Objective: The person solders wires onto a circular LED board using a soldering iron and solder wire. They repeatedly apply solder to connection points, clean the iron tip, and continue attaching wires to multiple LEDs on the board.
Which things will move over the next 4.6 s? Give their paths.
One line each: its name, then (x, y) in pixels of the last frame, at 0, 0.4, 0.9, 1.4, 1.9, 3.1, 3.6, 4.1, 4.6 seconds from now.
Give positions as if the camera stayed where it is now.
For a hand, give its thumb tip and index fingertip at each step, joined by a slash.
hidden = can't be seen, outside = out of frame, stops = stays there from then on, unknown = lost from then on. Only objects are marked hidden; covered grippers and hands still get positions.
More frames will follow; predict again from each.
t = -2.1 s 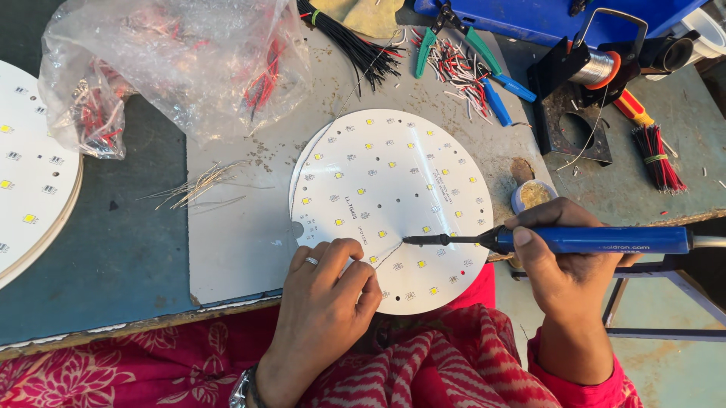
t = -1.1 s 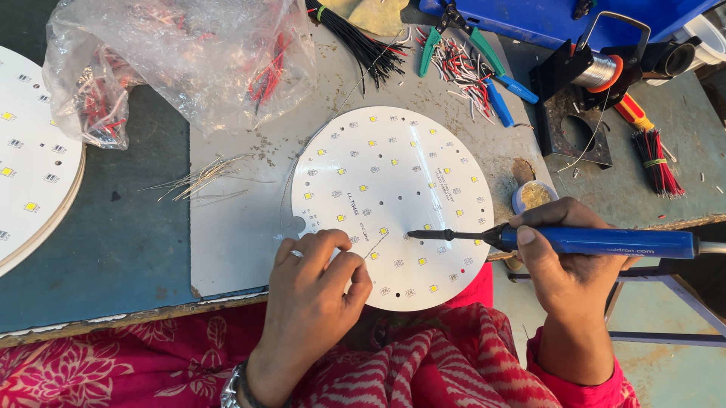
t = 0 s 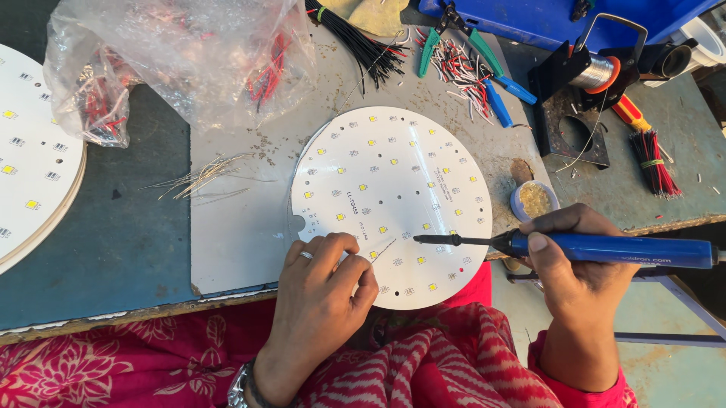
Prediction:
blue soldering iron: (564, 246) (544, 240) (555, 239) (549, 250) (550, 248) (594, 224) (555, 216) stops
long strand of solder wire: (289, 187) (291, 187) (290, 187) (290, 187) (291, 188) (298, 172) (309, 160) stops
left hand: (368, 272)/(358, 275) (370, 272)/(359, 273) (370, 272)/(360, 273) (372, 274)/(360, 275) (373, 274)/(361, 275) (384, 255)/(379, 254) (400, 239)/(392, 240) (404, 234)/(395, 237) (393, 233)/(385, 230)
right hand: (538, 238)/(534, 233) (519, 235)/(516, 225) (531, 227)/(530, 220) (520, 240)/(518, 233) (524, 241)/(521, 230) (578, 207)/(572, 206) (538, 204)/(537, 204) (531, 204)/(528, 198) (537, 203)/(536, 201)

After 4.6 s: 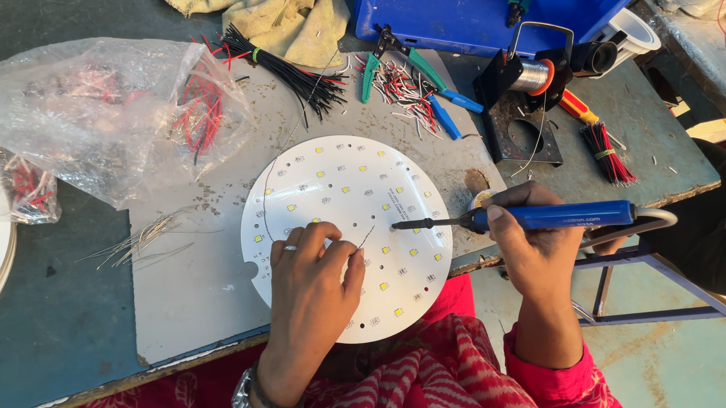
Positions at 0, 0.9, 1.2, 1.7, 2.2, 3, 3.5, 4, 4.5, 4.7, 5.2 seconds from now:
blue soldering iron: (515, 218) (552, 228) (553, 254) (535, 271) (537, 270) (561, 272) (580, 253) (575, 286) stops
long strand of solder wire: (264, 195) (297, 188) (297, 196) (298, 202) (297, 203) (293, 204) (300, 196) (304, 202) (306, 205) (307, 205) (288, 208)
left hand: (359, 258)/(350, 256) (366, 296)/(358, 293) (370, 315)/(360, 314) (371, 312)/(360, 313) (374, 309)/(365, 308) (371, 309)/(362, 312) (404, 293)/(397, 297) (404, 318)/(392, 318) (408, 314)/(398, 313) (409, 313)/(397, 316) (385, 300)/(380, 298)
right hand: (495, 209)/(494, 206) (537, 213)/(532, 212) (533, 248)/(527, 239) (509, 269)/(506, 259) (511, 269)/(507, 257) (536, 268)/(531, 261) (563, 238)/(555, 238) (552, 282)/(547, 276) (557, 282)/(549, 274) (560, 284)/(550, 276) (565, 280)/(558, 272)

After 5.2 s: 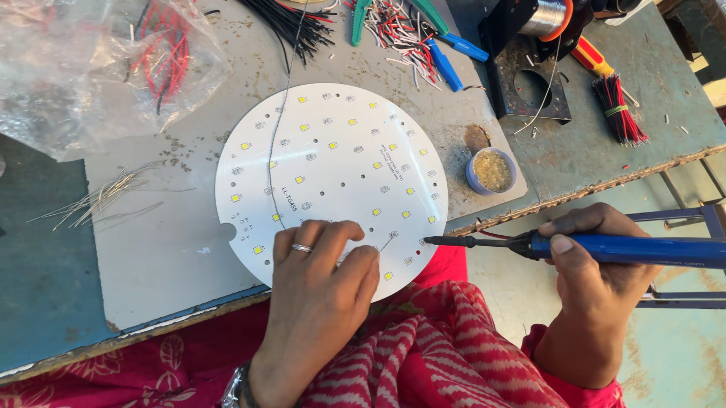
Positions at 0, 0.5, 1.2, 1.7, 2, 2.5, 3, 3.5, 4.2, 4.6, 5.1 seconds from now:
blue soldering iron: (580, 248) (578, 228) (570, 255) (563, 264) (562, 264) (561, 264) (565, 266) (562, 276) (564, 270) (566, 263) (544, 275)
long strand of solder wire: (270, 164) (241, 168) (325, 171) (324, 169) (324, 171) (325, 170) (296, 172) (297, 173) (293, 177) stops
left hand: (376, 263)/(370, 260) (307, 218)/(302, 210) (382, 279)/(373, 276) (385, 282)/(374, 280) (385, 281)/(374, 281) (387, 278)/(376, 280) (351, 277)/(344, 270) (352, 282)/(345, 275) (348, 292)/(341, 286) (343, 295)/(335, 286) (344, 306)/(332, 302)
right hand: (564, 243)/(557, 236) (590, 228)/(589, 227) (558, 250)/(552, 243) (543, 260)/(539, 250) (543, 262)/(539, 251) (539, 261)/(537, 251) (547, 263)/(542, 253) (535, 275)/(533, 263) (541, 267)/(540, 255) (545, 264)/(542, 252) (519, 276)/(517, 263)

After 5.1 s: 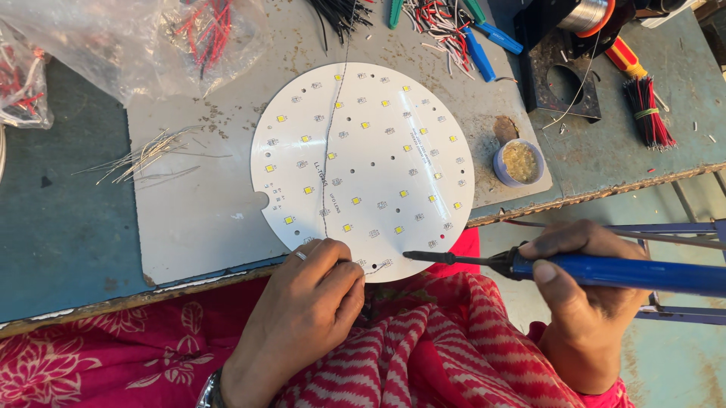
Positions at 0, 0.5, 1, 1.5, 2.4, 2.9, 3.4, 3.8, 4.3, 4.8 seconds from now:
blue soldering iron: (567, 269) (551, 275) (553, 274) (559, 273) (529, 257) (525, 261) (527, 259) (528, 260) (530, 258) (518, 266)
long strand of solder wire: (326, 159) (326, 160) (330, 158) (309, 155) (312, 161) (312, 161) (306, 158) (288, 157) (287, 155) (279, 153)
left hand: (363, 286)/(352, 281) (366, 288)/(356, 280) (372, 286)/(359, 281) (347, 275)/(340, 263) (349, 283)/(337, 281) (350, 281)/(337, 281) (346, 278)/(334, 272) (335, 264)/(327, 255) (327, 260)/(322, 249) (315, 255)/(308, 245)
right hand: (542, 268)/(538, 256) (514, 275)/(515, 258) (516, 273)/(516, 261) (524, 273)/(521, 260) (503, 257)/(499, 245) (495, 259)/(490, 246) (495, 259)/(492, 244) (495, 256)/(493, 245) (500, 256)/(499, 242) (479, 263)/(481, 245)

